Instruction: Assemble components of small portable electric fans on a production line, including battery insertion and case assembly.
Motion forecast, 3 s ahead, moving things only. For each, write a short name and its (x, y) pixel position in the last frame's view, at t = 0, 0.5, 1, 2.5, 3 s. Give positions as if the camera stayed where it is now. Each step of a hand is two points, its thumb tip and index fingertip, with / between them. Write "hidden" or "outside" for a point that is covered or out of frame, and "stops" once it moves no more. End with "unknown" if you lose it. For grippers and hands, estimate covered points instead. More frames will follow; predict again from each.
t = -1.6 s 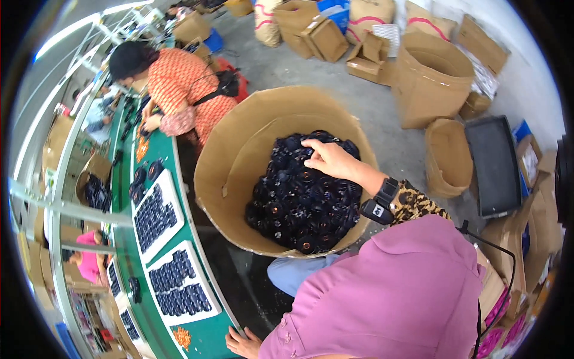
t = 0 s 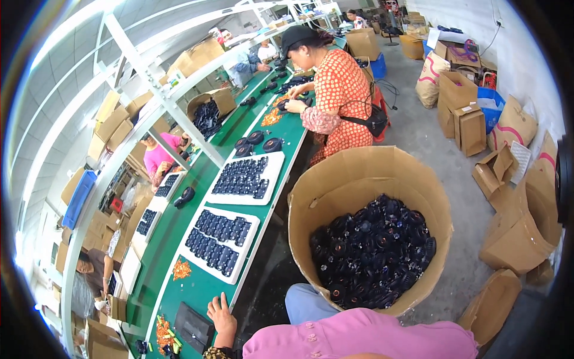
left hand: (227, 316)/(222, 296) (229, 313)/(222, 296) (230, 312)/(222, 294) (123, 257)/(123, 251) (77, 253)/(74, 246)
right hand: (438, 303)/(440, 300) (475, 217)/(485, 210) (330, 242)/(328, 232) (108, 194)/(100, 188) (85, 180)/(75, 170)

